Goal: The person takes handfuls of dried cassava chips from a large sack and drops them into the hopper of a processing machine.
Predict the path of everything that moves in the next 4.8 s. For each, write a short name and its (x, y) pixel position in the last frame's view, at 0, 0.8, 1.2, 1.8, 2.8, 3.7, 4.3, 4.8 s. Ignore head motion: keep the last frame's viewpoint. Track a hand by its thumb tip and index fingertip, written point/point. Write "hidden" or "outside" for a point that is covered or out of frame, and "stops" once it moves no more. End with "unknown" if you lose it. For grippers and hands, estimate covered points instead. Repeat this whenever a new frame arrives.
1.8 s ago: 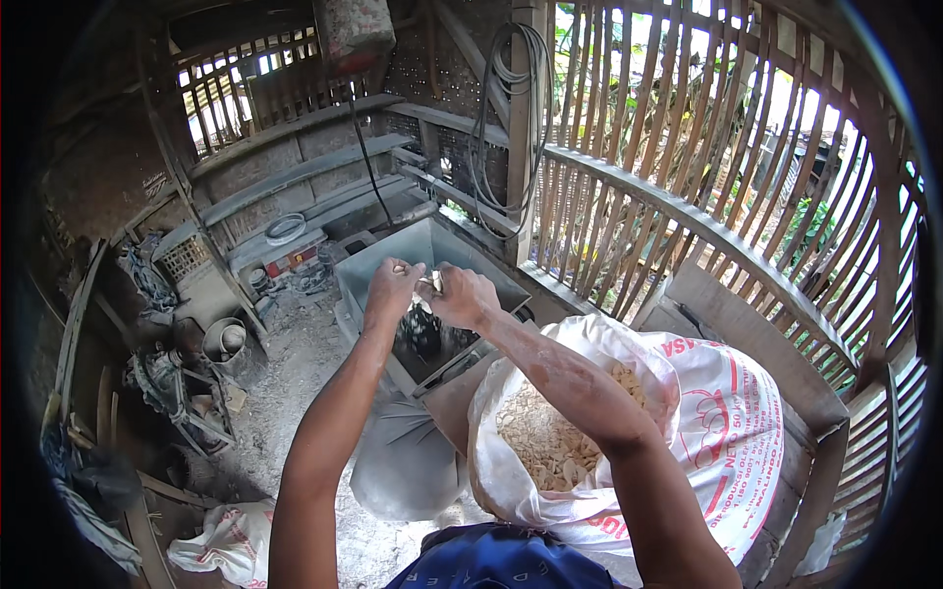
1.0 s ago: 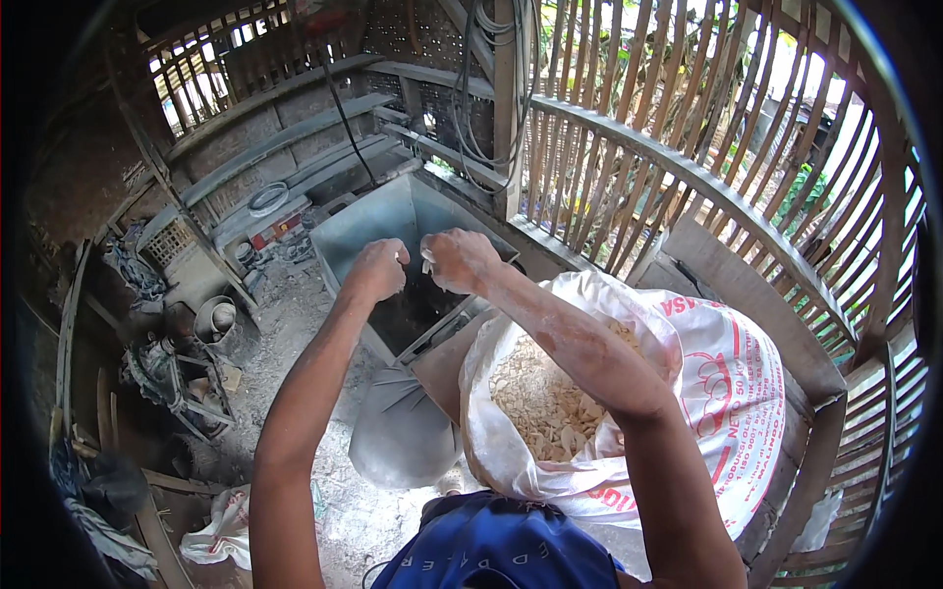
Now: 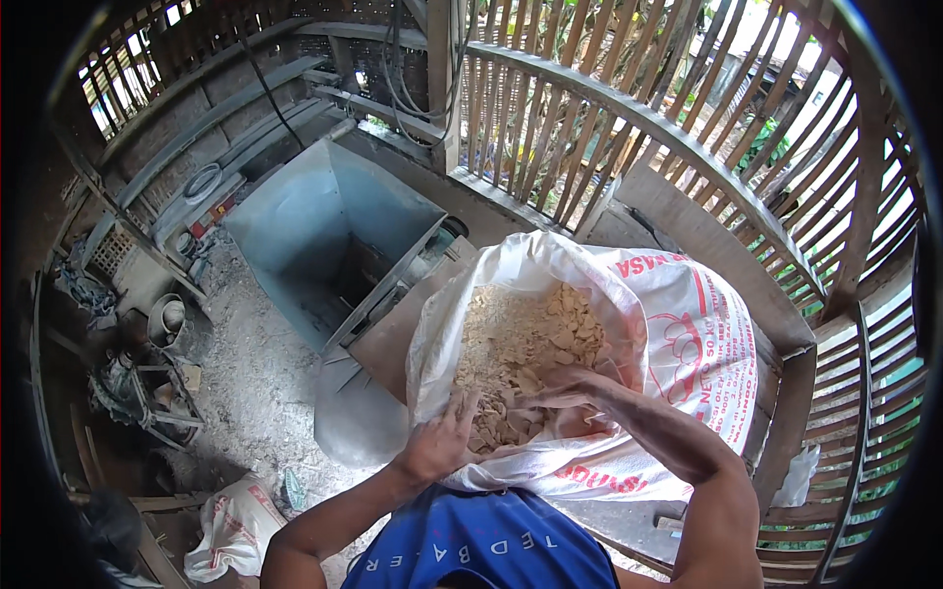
handful of dried cassava chips: hidden (496, 368) (522, 348) (363, 166) (337, 219) (334, 242) hidden hidden
left hand: (482, 455)/(471, 390) (514, 376)/(487, 340) (539, 354)/(523, 315) (389, 159)/(352, 120) (336, 252)/(326, 225) (316, 254)/(314, 237) (312, 288)/(318, 263) (565, 434)/(557, 382)
right hand: (515, 412)/(543, 393) (507, 346)/(486, 363) (540, 323)/(515, 323) (379, 121)/(352, 140) (335, 222)/(352, 210) (371, 247)/(360, 230) (624, 377)/(642, 359) (709, 495)/(701, 490)

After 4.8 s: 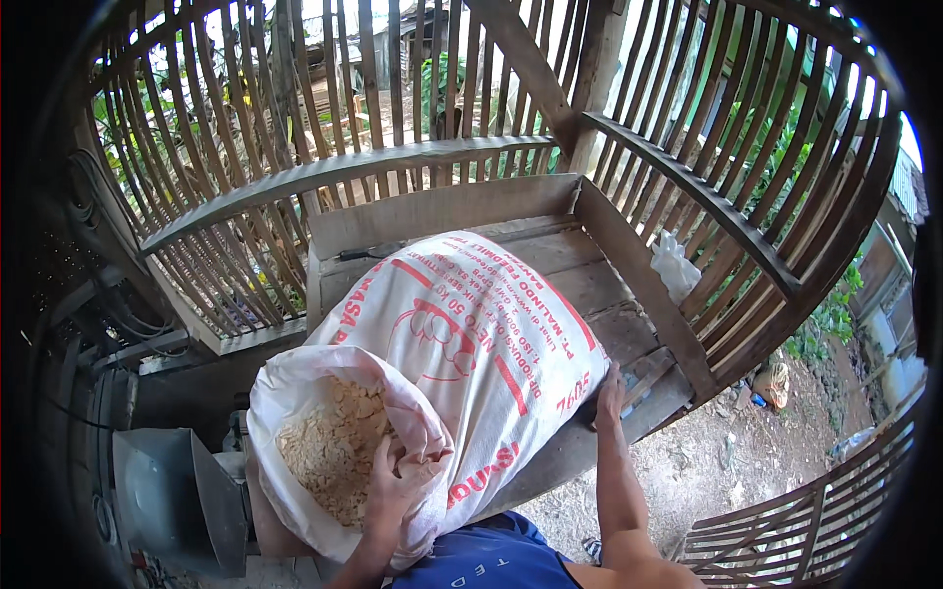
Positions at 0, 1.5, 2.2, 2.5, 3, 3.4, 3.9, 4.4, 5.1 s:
handful of dried cassava chips: hidden hidden hidden (376, 435) (353, 415) (342, 423) (190, 402) (154, 477) (169, 494)
left hand: (434, 467)/(396, 437) (524, 444)/(512, 426) (371, 476)/(328, 469) (342, 434)/(316, 429) (337, 431)/(324, 416) (339, 439)/(315, 428) (188, 425)/(161, 414) (154, 492)/(133, 477) (167, 506)/(155, 495)
right hand: (619, 362)/(612, 363) (617, 277)/(624, 281) (397, 475)/(400, 399) (380, 456)/(377, 392) (357, 422)/(357, 397) (345, 426)/(344, 411) (192, 400)/(193, 381) (147, 485)/(146, 468) (183, 493)/(164, 474)

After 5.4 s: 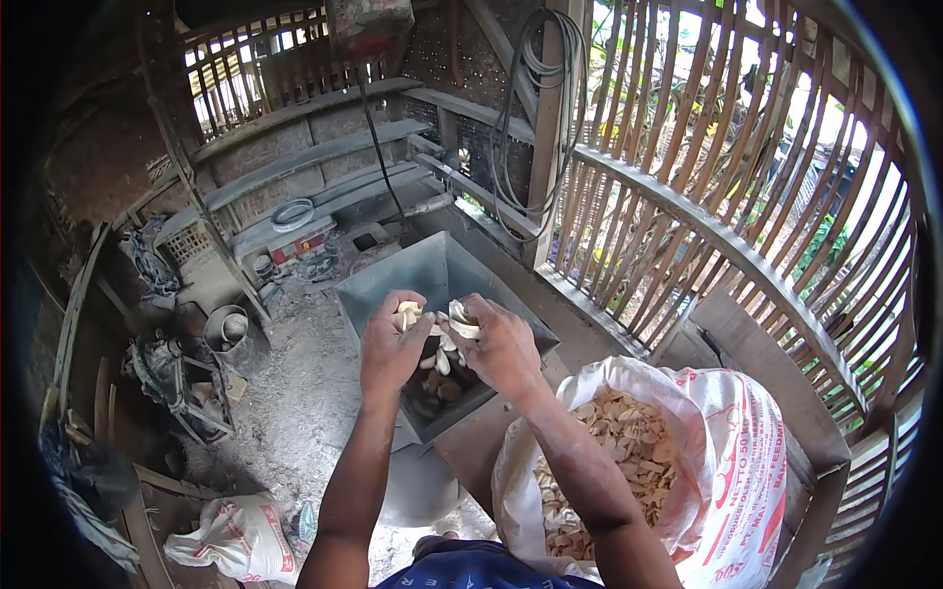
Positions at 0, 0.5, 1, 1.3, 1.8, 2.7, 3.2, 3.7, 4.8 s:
handful of dried cassava chips: hidden hidden hidden hidden hidden (606, 444) (612, 438) (626, 445) (448, 288)
left hand: (426, 319)/(422, 306) (431, 329)/(427, 312) (446, 331)/(433, 304) (438, 315)/(440, 309) (579, 469)/(577, 443) (591, 434)/(578, 406) (596, 430)/(594, 410) (610, 439)/(612, 420) (426, 283)/(423, 268)
right hand: (453, 331)/(462, 311) (465, 340)/(461, 308) (480, 340)/(459, 308) (498, 327)/(490, 308) (633, 450)/(659, 436) (591, 469)/(629, 415) (591, 457)/(620, 416) (617, 449)/(635, 425) (441, 293)/(453, 267)

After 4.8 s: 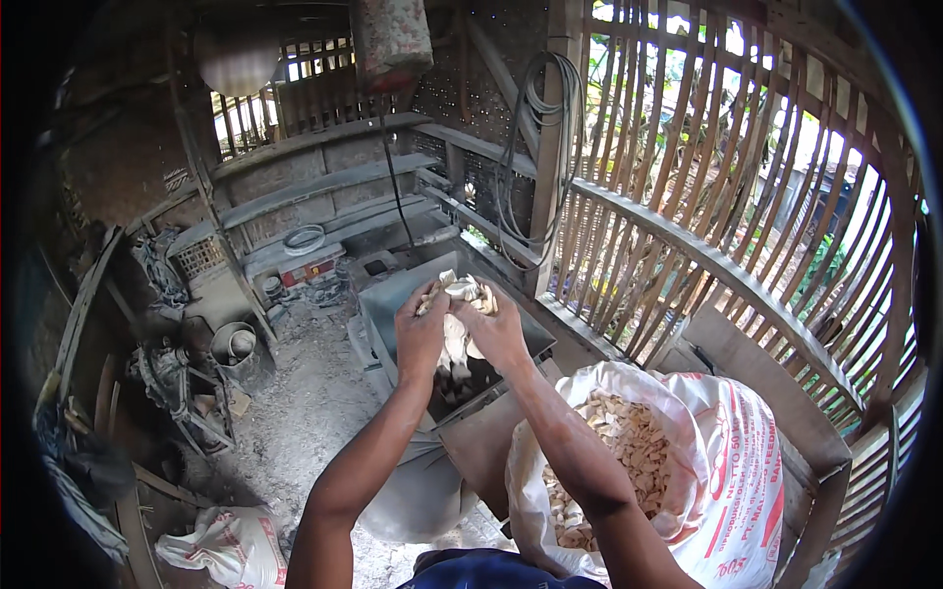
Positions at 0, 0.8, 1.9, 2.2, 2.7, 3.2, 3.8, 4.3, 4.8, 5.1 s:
handful of dried cassava chips: (460, 299) (452, 319) (453, 320) (434, 340) hidden hidden hidden hidden hidden hidden
handful of dried cassava chips: hidden hidden hidden hidden hidden hidden (583, 474) (592, 456) (603, 449) (612, 450)
left hand: (441, 293)/(437, 283) (437, 317)/(433, 312) (440, 323)/(438, 310) (444, 336)/(440, 314) (447, 368)/(448, 348) (562, 547)/(563, 469) (574, 499)/(561, 441) (586, 459)/(583, 432) (598, 448)/(599, 435) (608, 453)/(606, 435)
right hand: (454, 302)/(464, 282) (465, 329)/(468, 297) (465, 328)/(474, 305) (458, 333)/(475, 306) (584, 417)/(601, 378) (564, 541)/(623, 489) (574, 506)/(628, 454) (568, 477)/(617, 441) (607, 448)/(614, 439) (619, 450)/(632, 438)

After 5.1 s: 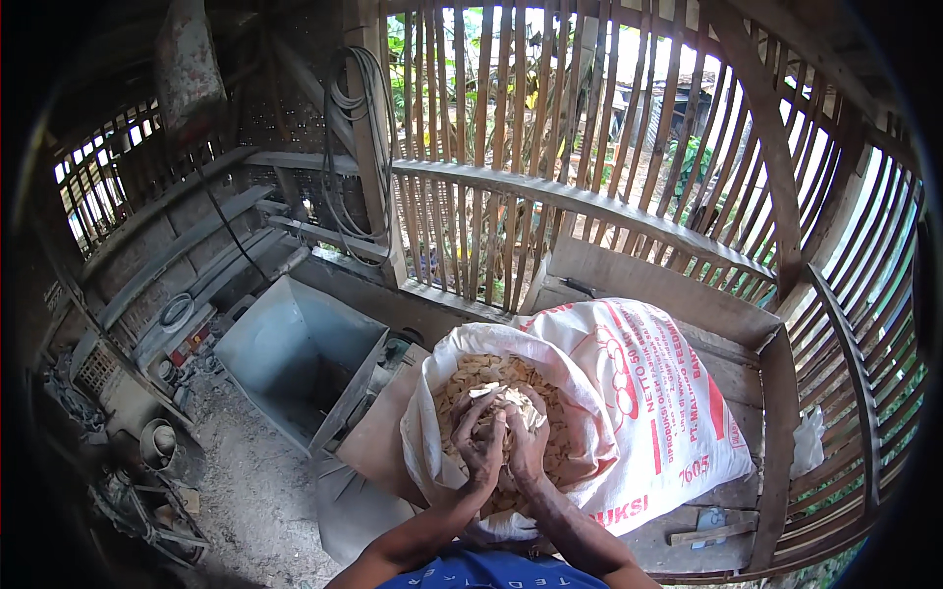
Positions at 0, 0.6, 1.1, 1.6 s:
handful of dried cassava chips: (502, 409) (402, 310) (305, 332) (290, 353)
left hand: (499, 414)/(490, 397) (391, 323)/(379, 299) (277, 335)/(282, 328) (269, 347)/(276, 340)
right hand: (509, 407)/(520, 391) (402, 310)/(422, 280) (294, 338)/(299, 317) (305, 368)/(294, 325)

